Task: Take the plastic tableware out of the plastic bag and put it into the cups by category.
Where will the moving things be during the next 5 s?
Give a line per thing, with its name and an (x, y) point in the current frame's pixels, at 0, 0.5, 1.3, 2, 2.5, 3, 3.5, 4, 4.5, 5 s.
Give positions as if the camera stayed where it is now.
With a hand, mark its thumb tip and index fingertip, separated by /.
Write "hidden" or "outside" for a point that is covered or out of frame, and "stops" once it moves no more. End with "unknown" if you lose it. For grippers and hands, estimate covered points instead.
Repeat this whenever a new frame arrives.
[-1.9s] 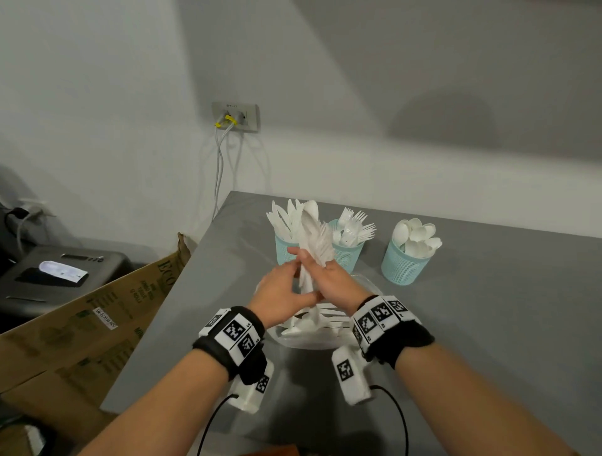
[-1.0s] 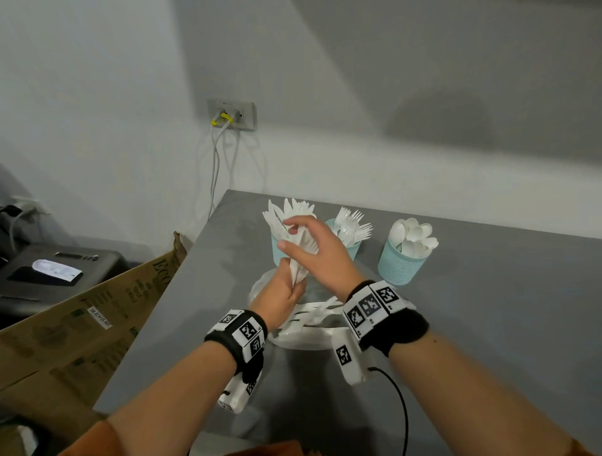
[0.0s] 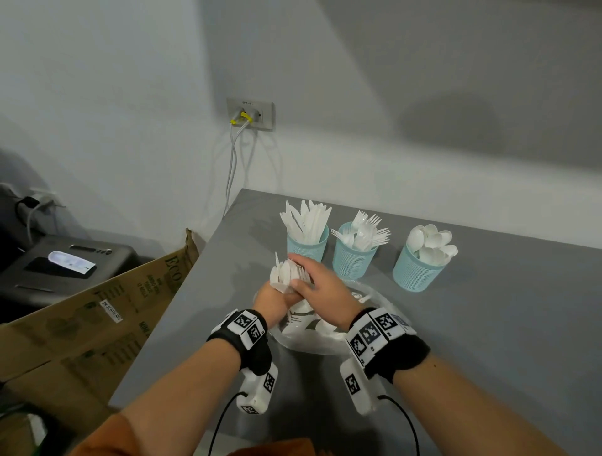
bunch of white plastic cutlery: (287, 275) (302, 269) (281, 229) (290, 215) (278, 218) (298, 218) (323, 212) (335, 209) (329, 210) (335, 212)
white plastic knife: hidden (302, 248) (326, 183) hidden hidden hidden hidden hidden hidden hidden
white plastic knife: hidden hidden hidden (307, 200) (323, 209) hidden hidden hidden hidden hidden
white plastic fork: hidden hidden hidden hidden hidden hidden hidden (354, 225) (372, 219) hidden
left hand: (309, 289)/(304, 279) (321, 274)/(318, 278) (302, 232)/(296, 235) (316, 225)/(306, 218) (292, 220)/(293, 237) (310, 227)/(309, 226) (328, 217)/(331, 224) (344, 214)/(348, 228) (335, 216)/(336, 225) (338, 219)/(351, 230)
right hand: (292, 278)/(289, 250) (301, 245)/(288, 240) (343, 151)/(335, 154) (306, 200)/(306, 199) (330, 199)/(325, 200) (303, 215)/(311, 191) (337, 204)/(343, 183) (364, 208)/(362, 190) (372, 212)/(373, 198) (355, 210)/(344, 186)

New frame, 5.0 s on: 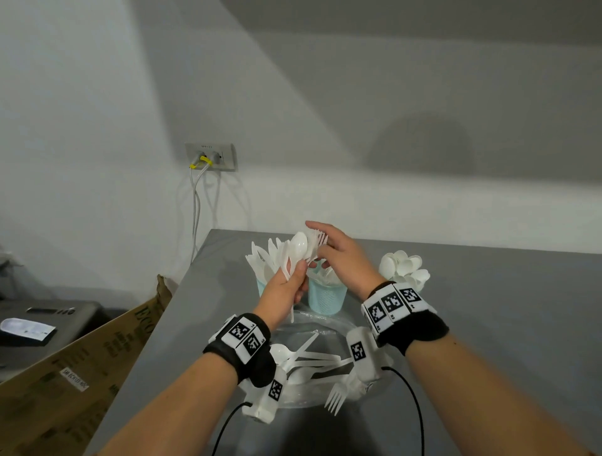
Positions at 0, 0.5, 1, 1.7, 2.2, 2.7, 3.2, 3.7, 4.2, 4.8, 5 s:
bunch of white plastic cutlery: (298, 252) (300, 253) (307, 264) (288, 255) (286, 256) (301, 254) (403, 245) (422, 250) (413, 265) hidden hidden
white plastic fork: (319, 243) (345, 229) hidden hidden hidden hidden hidden hidden hidden hidden hidden
white plastic fork: hidden hidden (326, 239) (341, 250) (347, 208) (332, 251) hidden hidden hidden hidden hidden
left hand: (302, 259)/(317, 269) (304, 261)/(313, 266) (314, 271)/(323, 278) (295, 261)/(293, 255) (293, 262)/(291, 255) (303, 273)/(300, 261) (392, 283)/(382, 285) (399, 284)/(388, 272) (399, 286)/(389, 276) (375, 293)/(380, 291) (315, 323)/(323, 321)
right hand: (319, 248)/(304, 224) (355, 202)/(338, 203) (318, 244)/(314, 242) (349, 242)/(333, 246) (346, 205)/(334, 191) (337, 233)/(329, 235) (391, 238)/(387, 252) (405, 258)/(412, 263) (410, 254)/(411, 251) (389, 267)/(386, 264) (350, 315)/(340, 312)

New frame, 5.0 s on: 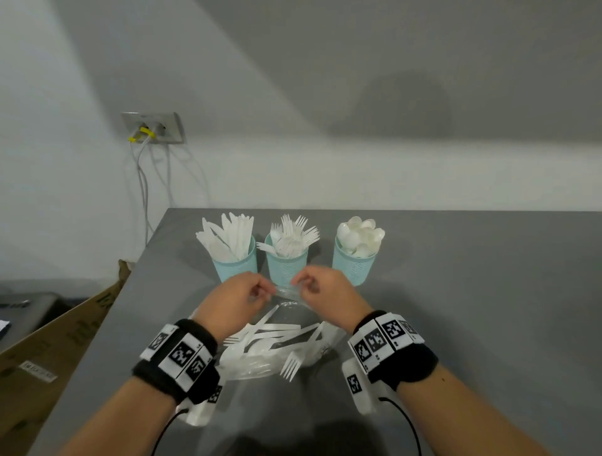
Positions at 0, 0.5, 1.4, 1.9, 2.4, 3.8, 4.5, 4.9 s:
clear plastic bag: (277, 337) (267, 336) (258, 341) (243, 354) (251, 344) stops
bunch of white plastic cutlery: (273, 343) (249, 345) (246, 356) (232, 304) (216, 296) (197, 293) (186, 261) (158, 249)
few white plastic knives: hidden hidden hidden hidden hidden hidden (247, 219) (258, 178)
left hand: (269, 296)/(276, 293) (217, 364)/(216, 308) (212, 368)/(205, 306) (254, 348)/(240, 306) (259, 312)/(256, 285) (254, 292)/(255, 289) (242, 268)/(241, 284) (210, 251)/(218, 258)
right hand: (304, 285)/(293, 283) (279, 333)/(276, 333) (258, 359)/(270, 333) (237, 297)/(237, 289) (218, 297)/(238, 266) (238, 252)/(238, 259) (238, 219)/(234, 234) (269, 152)/(258, 159)

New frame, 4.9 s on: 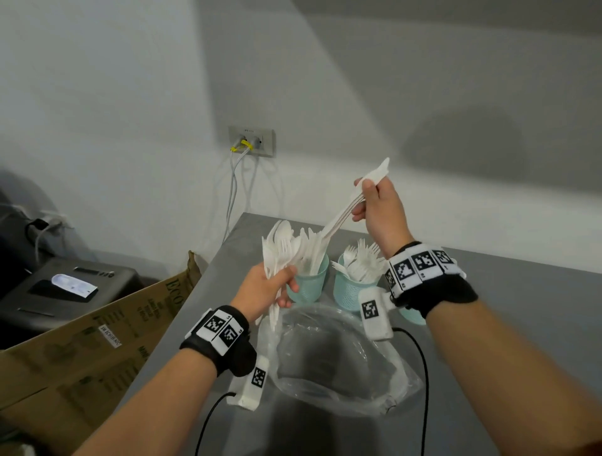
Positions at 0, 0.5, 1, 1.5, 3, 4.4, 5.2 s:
bunch of white plastic cutlery: (279, 259) (283, 252) (299, 250) (317, 247) (324, 253) (339, 260) (288, 240)
few white plastic knives: (354, 202) (314, 246) hidden hidden hidden hidden hidden
few white plastic forks: hidden hidden (318, 237) (344, 226) (376, 250) hidden hidden
left hand: (297, 264)/(301, 271) (298, 257)/(304, 251) (319, 257)/(314, 251) (328, 258)/(318, 256) (332, 265)/(328, 264) (347, 270)/(339, 268) (292, 255)/(293, 238)
right hand: (370, 180)/(357, 185) (311, 214)/(307, 215) (319, 237)/(314, 236) (327, 216)/(336, 233) (377, 246)/(380, 232) (343, 230)/(355, 240) (355, 196)/(348, 193)

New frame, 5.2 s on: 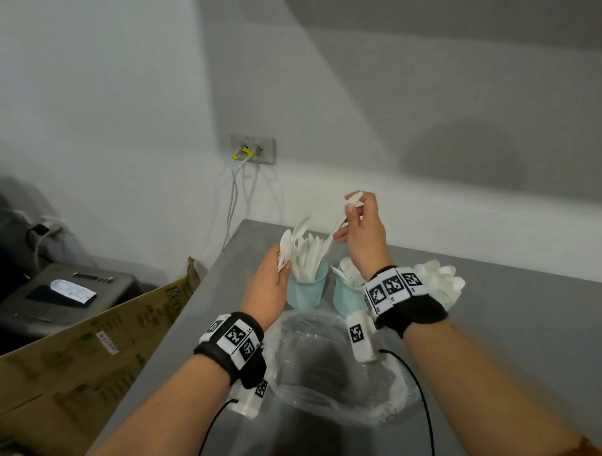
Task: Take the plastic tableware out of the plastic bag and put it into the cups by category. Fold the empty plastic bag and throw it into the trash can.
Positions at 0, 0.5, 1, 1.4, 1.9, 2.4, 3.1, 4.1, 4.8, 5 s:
clear plastic bag: (334, 369) (334, 369) (334, 369) (334, 369) (334, 369) (334, 369) (334, 369) (331, 368) (351, 367) (349, 361)
bunch of white plastic cutlery: (288, 246) (299, 236) (288, 233) (292, 238) (376, 244) (490, 265) (454, 278) hidden hidden hidden
white plastic knife: hidden hidden (323, 225) (315, 253) hidden hidden hidden hidden hidden hidden
left hand: (291, 261)/(292, 244) (297, 251)/(297, 237) (303, 275)/(285, 238) (294, 252)/(298, 250) (369, 264)/(379, 264) (420, 307)/(416, 285) (434, 297)/(423, 284) (270, 339)/(262, 332) (275, 352)/(271, 333) (253, 334)/(250, 326)
right hand: (354, 203)/(347, 199) (292, 237)/(311, 229) (340, 197)/(350, 180) (322, 255)/(320, 251) (350, 252)/(349, 256) (465, 261)/(456, 278) (440, 279)/(453, 261) (395, 375)/(406, 380) (443, 386)/(445, 369) (450, 389)/(455, 390)

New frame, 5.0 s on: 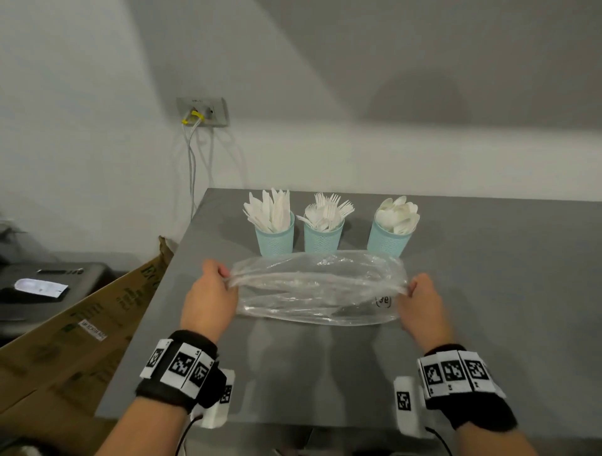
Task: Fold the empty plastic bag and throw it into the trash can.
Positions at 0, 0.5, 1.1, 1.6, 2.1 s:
clear plastic bag: (320, 289) (319, 286) (305, 294) (316, 249) (297, 276)
left hand: (231, 281)/(227, 275) (241, 300)/(268, 275) (241, 286)/(226, 287) (278, 262)/(293, 250) (278, 269)/(302, 234)
right hand: (405, 296)/(407, 294) (383, 294)/(379, 259) (364, 302)/(371, 284) (372, 255)/(363, 242) (315, 264)/(336, 236)

